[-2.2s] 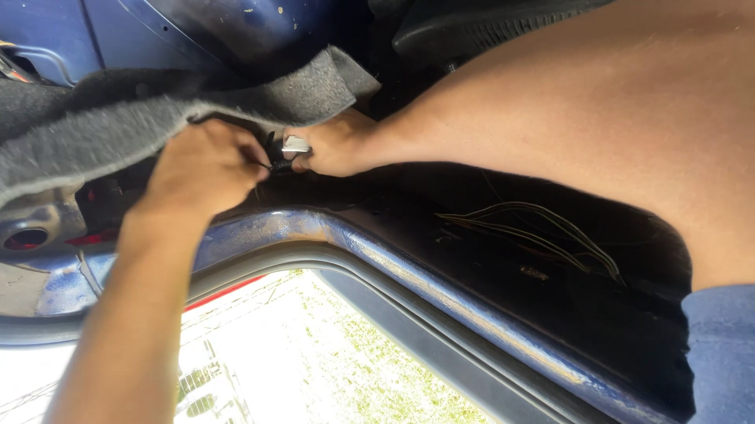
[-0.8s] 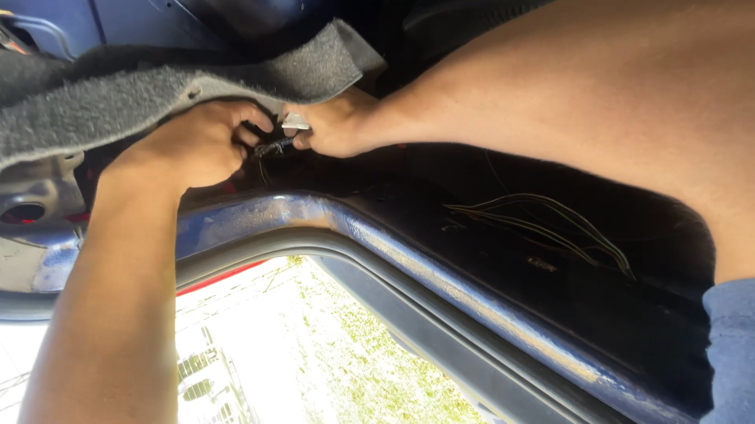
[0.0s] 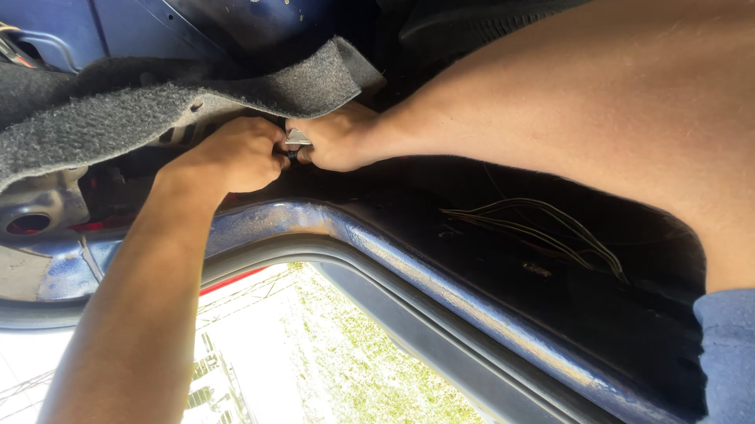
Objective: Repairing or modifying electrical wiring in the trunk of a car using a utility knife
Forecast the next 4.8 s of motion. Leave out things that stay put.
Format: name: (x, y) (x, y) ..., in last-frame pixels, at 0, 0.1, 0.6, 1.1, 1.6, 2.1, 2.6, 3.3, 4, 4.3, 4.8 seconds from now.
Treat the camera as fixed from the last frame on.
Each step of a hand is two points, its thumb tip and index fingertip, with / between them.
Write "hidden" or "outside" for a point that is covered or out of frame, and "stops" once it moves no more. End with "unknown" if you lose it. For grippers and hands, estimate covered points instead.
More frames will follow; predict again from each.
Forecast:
orange and gray utility knife: (298, 138) (297, 135) (294, 144) (289, 147) (298, 140) (301, 153) hidden hidden hidden hidden hidden
black taped wiring harness: (291, 155) (290, 153) (284, 156) (266, 155) (273, 164) (281, 157) (291, 155) (304, 142) (270, 147) (279, 155) (285, 152)
left hand: (286, 159)/(286, 163) (287, 159)/(285, 165) (286, 158)/(279, 162) (268, 142)/(267, 145) (274, 154)/(271, 149) (271, 159)/(267, 158) (283, 160)/(291, 157) (281, 143)/(287, 153) (261, 161)/(272, 160) (261, 166)/(279, 164) (264, 155)/(278, 159)
right hand: (301, 156)/(293, 145) (302, 156)/(293, 142) (289, 167)/(289, 148) (287, 160)/(287, 152) (283, 167)/(297, 147) (297, 165)/(305, 160) (370, 162)/(374, 159) (336, 152)/(356, 144) (286, 155)/(291, 154) (299, 163)/(306, 160) (308, 163)/(325, 156)

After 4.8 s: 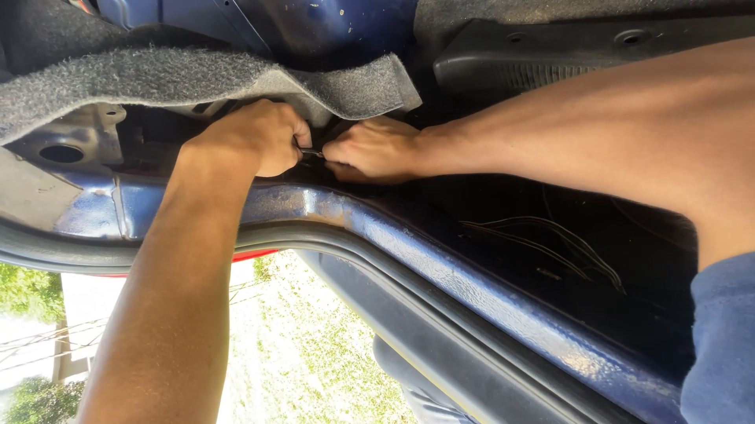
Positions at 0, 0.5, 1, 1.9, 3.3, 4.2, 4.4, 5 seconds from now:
black taped wiring harness: (311, 153) (314, 151) (335, 156) (320, 153) (309, 147) (315, 143) stops
left hand: (295, 152)/(305, 158) (302, 148)/(309, 158) (322, 133)/(312, 145) (301, 156)/(301, 157) (306, 148)/(309, 143) (302, 130)/(298, 139) (302, 133)/(297, 141) (305, 138)/(308, 150)
right hand: (329, 167)/(344, 165) (319, 165)/(323, 158) (351, 169)/(351, 170) (322, 174)/(306, 146) (308, 150)/(310, 139) (326, 158)/(340, 163) (329, 158)/(343, 160) (338, 154)/(342, 148)

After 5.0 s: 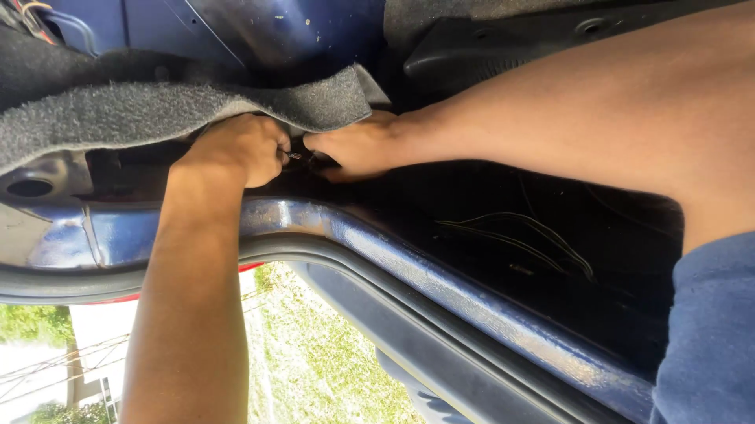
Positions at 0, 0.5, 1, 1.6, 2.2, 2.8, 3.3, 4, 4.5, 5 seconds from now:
orange and gray utility knife: hidden hidden hidden hidden (433, 102) hidden hidden (383, 166) (330, 159) (298, 151)
black taped wiring harness: (296, 155) (292, 152) (295, 162) (295, 164) (299, 164) (317, 167) hidden hidden hidden (278, 167)
left hand: (279, 151)/(284, 162) (281, 153)/(282, 160) (279, 159)/(283, 166) (265, 155)/(276, 159) (283, 157)/(291, 160) (306, 161)/(316, 166) (336, 187)/(329, 163) (373, 162)/(357, 155) (296, 162)/(300, 153) (252, 169)/(270, 165)
right hand: (316, 163)/(320, 157) (299, 157)/(306, 153) (313, 177)/(329, 177) (325, 178)/(342, 172) (336, 177)/(356, 167) (349, 169)/(361, 167) (319, 156)/(339, 162) (311, 137)/(333, 157) (328, 181)/(327, 164) (304, 161)/(297, 150)

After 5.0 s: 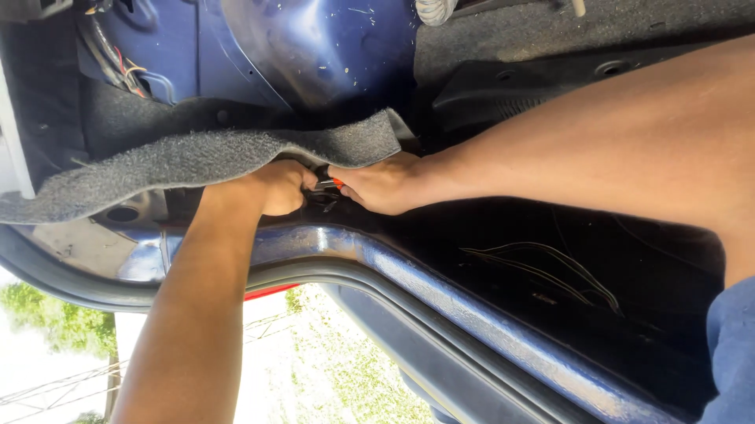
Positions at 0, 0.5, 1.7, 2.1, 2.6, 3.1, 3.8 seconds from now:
left hand: (296, 200)/(311, 196) (294, 209)/(310, 199) (290, 206)/(311, 203) (290, 207)/(315, 207) (308, 207)/(318, 200) (317, 192)/(318, 203) (277, 185)/(276, 195)
right hand: (341, 193)/(335, 183) (342, 192)/(321, 189) (342, 202)/(326, 192) (353, 195)/(329, 183) (362, 192)/(348, 180) (336, 191)/(332, 179) (330, 211)/(340, 205)

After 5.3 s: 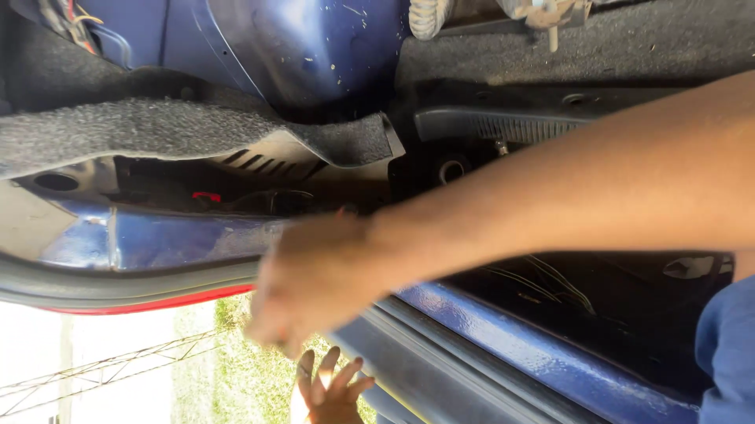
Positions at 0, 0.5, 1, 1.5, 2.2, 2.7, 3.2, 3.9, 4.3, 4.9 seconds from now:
orange and gray utility knife: hidden (356, 252) (300, 169) (307, 187) (384, 166) (380, 161) (352, 173) (317, 188) (309, 181) (311, 180)
black taped wiring harness: (281, 194) (281, 194) (281, 194) (292, 192) (279, 196) (273, 194) (277, 194) (298, 195) (295, 194) (294, 187)
right hand: (278, 352)/(270, 337) (322, 324)/(321, 340) (304, 193)/(299, 174) (297, 206)/(299, 202) (304, 191)/(268, 181) (296, 186)/(251, 181) (307, 183)/(277, 194) (308, 207)/(306, 188) (298, 206)/(302, 192) (299, 205)/(297, 181)

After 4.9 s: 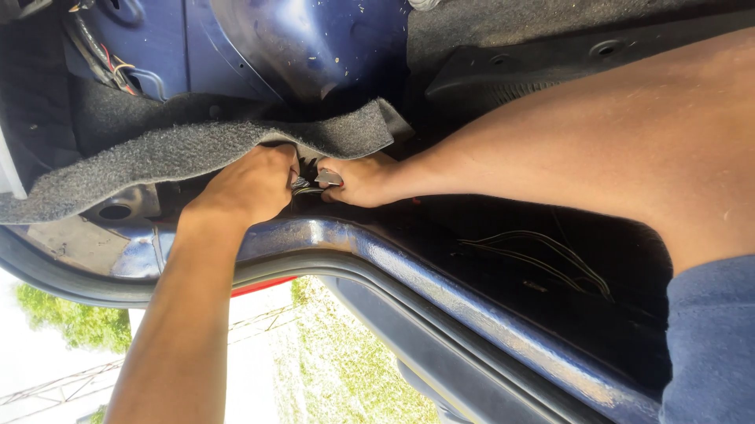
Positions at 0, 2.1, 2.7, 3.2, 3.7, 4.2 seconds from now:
orange and gray utility knife: (329, 178) (306, 167) (278, 169) (286, 168) (297, 172) (326, 172)
black taped wiring harness: (308, 190) (295, 187) (279, 189) (285, 191) (292, 188) (302, 183)
right hand: (320, 203)/(318, 180) (293, 176)/(293, 173) (262, 178)/(262, 175) (276, 185)/(273, 183) (304, 177)/(291, 176) (320, 186)/(314, 180)

